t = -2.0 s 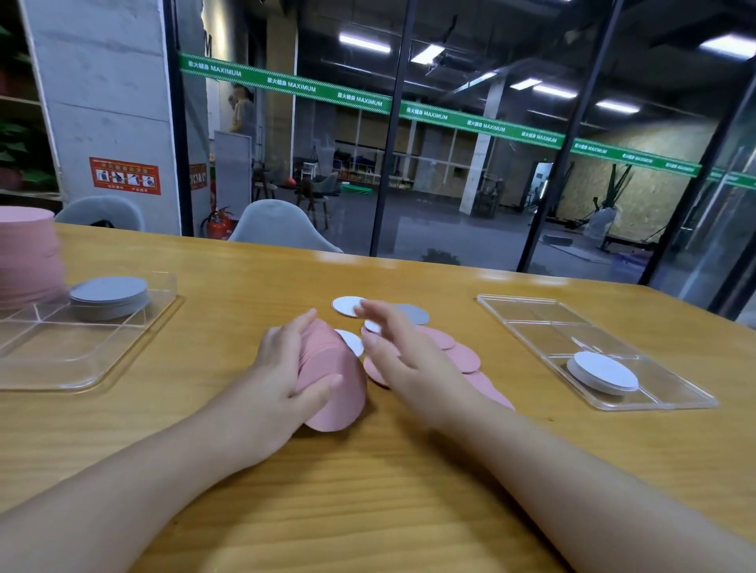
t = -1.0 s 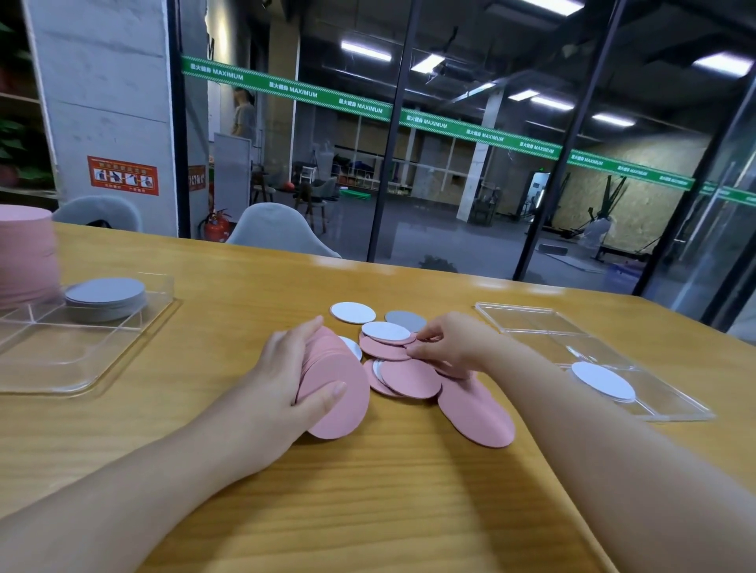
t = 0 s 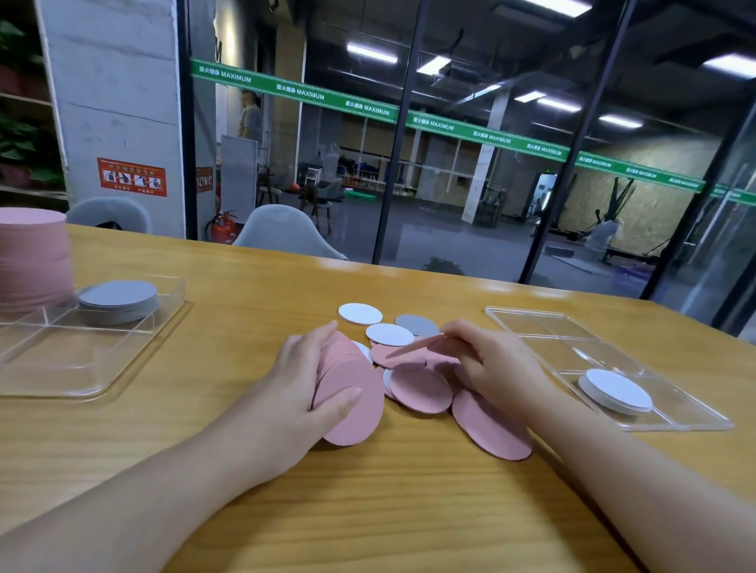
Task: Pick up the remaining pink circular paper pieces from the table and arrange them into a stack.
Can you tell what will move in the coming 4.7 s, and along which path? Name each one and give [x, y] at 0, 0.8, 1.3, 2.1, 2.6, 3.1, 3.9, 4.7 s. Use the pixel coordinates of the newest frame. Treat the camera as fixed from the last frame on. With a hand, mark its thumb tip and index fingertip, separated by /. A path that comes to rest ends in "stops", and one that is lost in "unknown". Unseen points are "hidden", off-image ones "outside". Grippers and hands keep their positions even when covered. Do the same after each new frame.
pink paper disc: [418, 346] [378, 390] hidden hidden hidden hidden hidden hidden
pink paper disc: [421, 388] [421, 388] [416, 386] [413, 484] [414, 476] [364, 404] hidden hidden
small bunch of pink paper discs: hidden hidden hidden hidden [423, 382] [416, 384] [408, 387] [440, 401]
left hand: [360, 385]/[339, 309] [375, 420]/[342, 312] [376, 395]/[343, 314] [355, 388]/[336, 311] stops
right hand: [449, 348]/[437, 336] [417, 378]/[403, 382] [416, 362]/[411, 362] [364, 422]/[393, 395] [396, 468]/[415, 434] [396, 369]/[393, 367] [381, 355]/[412, 374] [427, 396]/[411, 355]

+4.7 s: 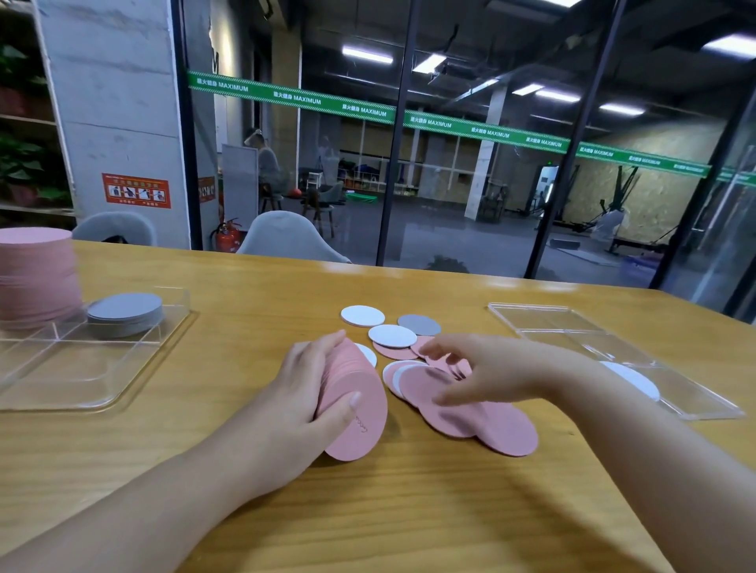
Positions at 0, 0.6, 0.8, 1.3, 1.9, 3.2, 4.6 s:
stack of pink paper discs: [351, 401] [350, 401] [351, 402] [361, 402] [361, 403] [365, 404] [378, 407]
small bunch of pink paper discs: [443, 399] [456, 412] [434, 417] [370, 415] hidden hidden hidden
small bunch of pink paper discs: [503, 428] [503, 428] [503, 428] [503, 428] [526, 444] [499, 415] [414, 438]
left hand: [361, 388]/[348, 318] [360, 388]/[349, 319] [373, 393]/[355, 321] [375, 409]/[362, 331] [376, 412]/[365, 331] [376, 424]/[373, 341] [388, 438]/[379, 340]
right hand: [429, 395]/[413, 354] [443, 415]/[448, 376] [433, 395]/[442, 389] [451, 405]/[440, 386] [475, 443]/[476, 388] [477, 408]/[478, 387] [457, 386]/[484, 342]

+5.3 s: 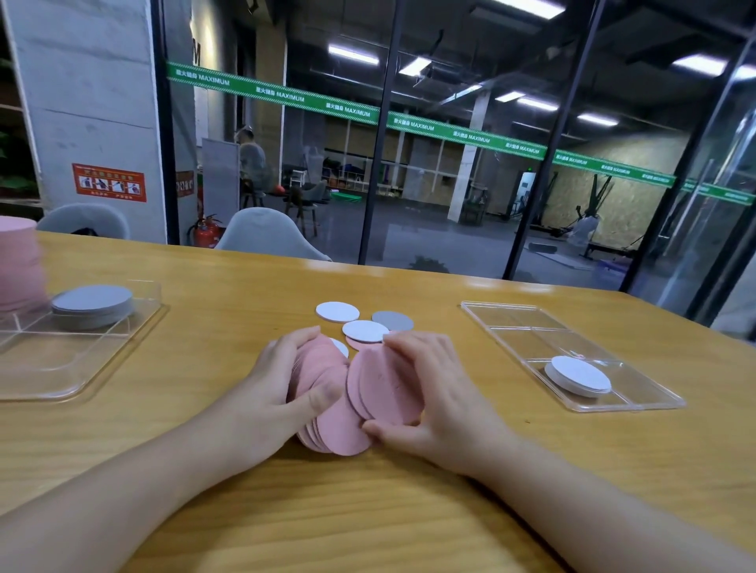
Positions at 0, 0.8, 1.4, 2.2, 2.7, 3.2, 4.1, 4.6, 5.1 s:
small bunch of pink paper discs: [385, 385] [351, 392] [350, 386] hidden hidden hidden hidden hidden hidden
pink paper disc: [414, 353] [414, 353] [420, 353] [363, 397] [347, 404] [347, 404] [347, 403] [348, 404] hidden
small bunch of pink paper discs: [439, 395] [439, 395] [439, 395] [439, 395] [439, 395] [429, 398] [435, 425] [439, 425] [376, 410]
left hand: [339, 396]/[325, 320] [336, 417]/[338, 323] [341, 400]/[324, 315] [329, 407]/[320, 319] [340, 399]/[315, 314] [338, 399]/[314, 313] [339, 404]/[316, 314] [337, 405]/[317, 313] [333, 400]/[315, 311]
right hand: [363, 424]/[380, 331] [426, 348]/[442, 324] [402, 355]/[423, 325] [365, 376]/[377, 370] [417, 344]/[417, 325] [401, 375]/[408, 349] [423, 408]/[415, 390] [430, 431]/[440, 389] [373, 392]/[394, 372]

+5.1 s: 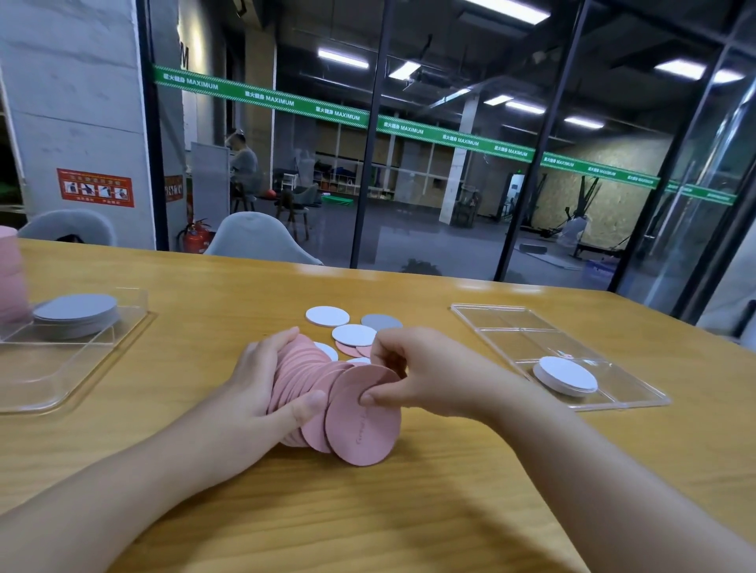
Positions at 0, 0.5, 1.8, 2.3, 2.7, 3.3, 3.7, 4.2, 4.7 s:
stack of pink paper discs: [312, 392] [317, 396] [316, 398] [307, 395] [297, 390] [305, 398] [282, 404] [254, 404] [254, 404]
small bunch of pink paper discs: [361, 415] [336, 416] [334, 414] [319, 411] hidden hidden hidden hidden hidden
pair of pink paper discs: [357, 350] [357, 350] [357, 331] [385, 350] [369, 401] [325, 419] hidden hidden hidden
left hand: [319, 406]/[303, 317] [330, 408]/[302, 319] [323, 415]/[307, 318] [318, 397]/[288, 315] [320, 397]/[285, 312] [317, 433]/[298, 322] [292, 433]/[273, 325] [257, 440]/[249, 321] [262, 436]/[247, 323]
right hand: [361, 397]/[382, 376] [408, 338]/[413, 341] [376, 332]/[378, 331] [412, 347]/[405, 356] [391, 384]/[387, 375] [354, 370]/[340, 341] [354, 367]/[346, 373] [343, 381]/[348, 375] [342, 366]/[360, 377]

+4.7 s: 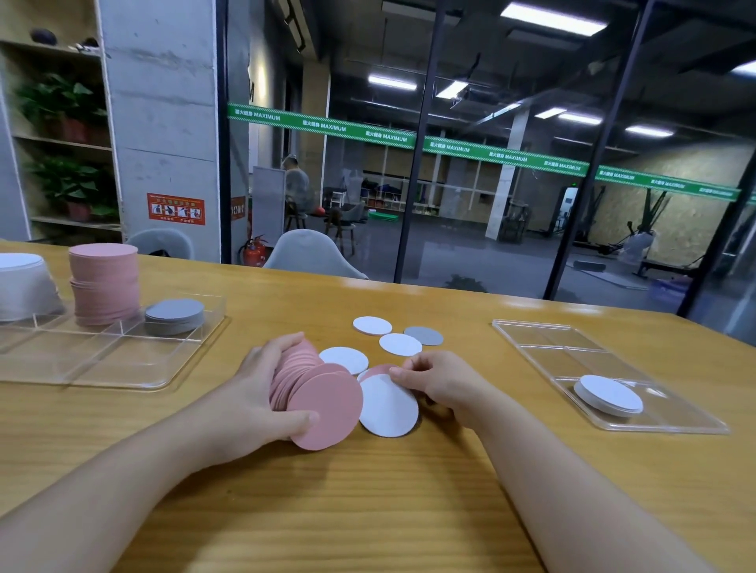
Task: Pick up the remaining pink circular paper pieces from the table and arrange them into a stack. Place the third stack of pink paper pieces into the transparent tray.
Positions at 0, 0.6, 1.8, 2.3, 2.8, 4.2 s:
stack of pink paper discs: [314, 395] [296, 381] [327, 401] [323, 397] [312, 397] [86, 313]
pink paper disc: [378, 375] [347, 383] hidden hidden hidden hidden
left hand: [321, 421]/[310, 327] [317, 399]/[285, 316] [323, 412]/[305, 325] [309, 418]/[307, 328] [293, 422]/[310, 330] outside
right hand: [387, 369]/[403, 381] [361, 385]/[370, 380] [332, 349]/[337, 331] [324, 360]/[328, 331] [324, 344]/[323, 332] [75, 281]/[74, 296]

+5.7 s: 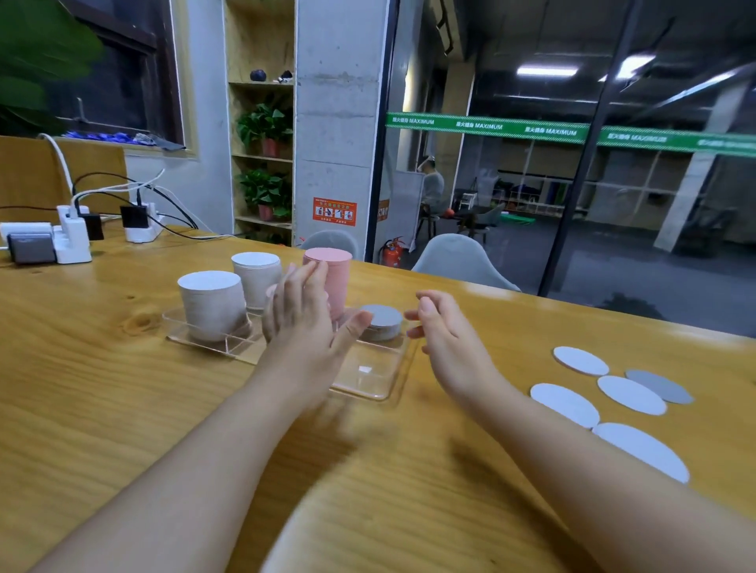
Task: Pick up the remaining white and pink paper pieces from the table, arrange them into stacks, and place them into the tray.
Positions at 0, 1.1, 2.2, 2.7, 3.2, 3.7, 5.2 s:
white paper disc: [641, 452] [605, 488] [529, 409] [531, 415] [506, 401] [506, 403] [482, 385]
white paper disc: [563, 405] [563, 405] [592, 429] [555, 406] [501, 378] hidden hidden
white paper disc: hidden hidden hidden [684, 470] [684, 470] [687, 486] [564, 416]
left hand: [368, 313]/[320, 256] [592, 438]/[571, 424] [544, 401]/[550, 397] [549, 396]/[576, 393] [522, 385]/[542, 353] [511, 384]/[553, 361] [498, 377]/[519, 347]
right hand: [421, 296]/[409, 288] [637, 532]/[634, 470] [624, 456]/[651, 401] [595, 456]/[618, 389] [590, 423]/[607, 378] [599, 456]/[620, 426] [547, 407]/[556, 403]

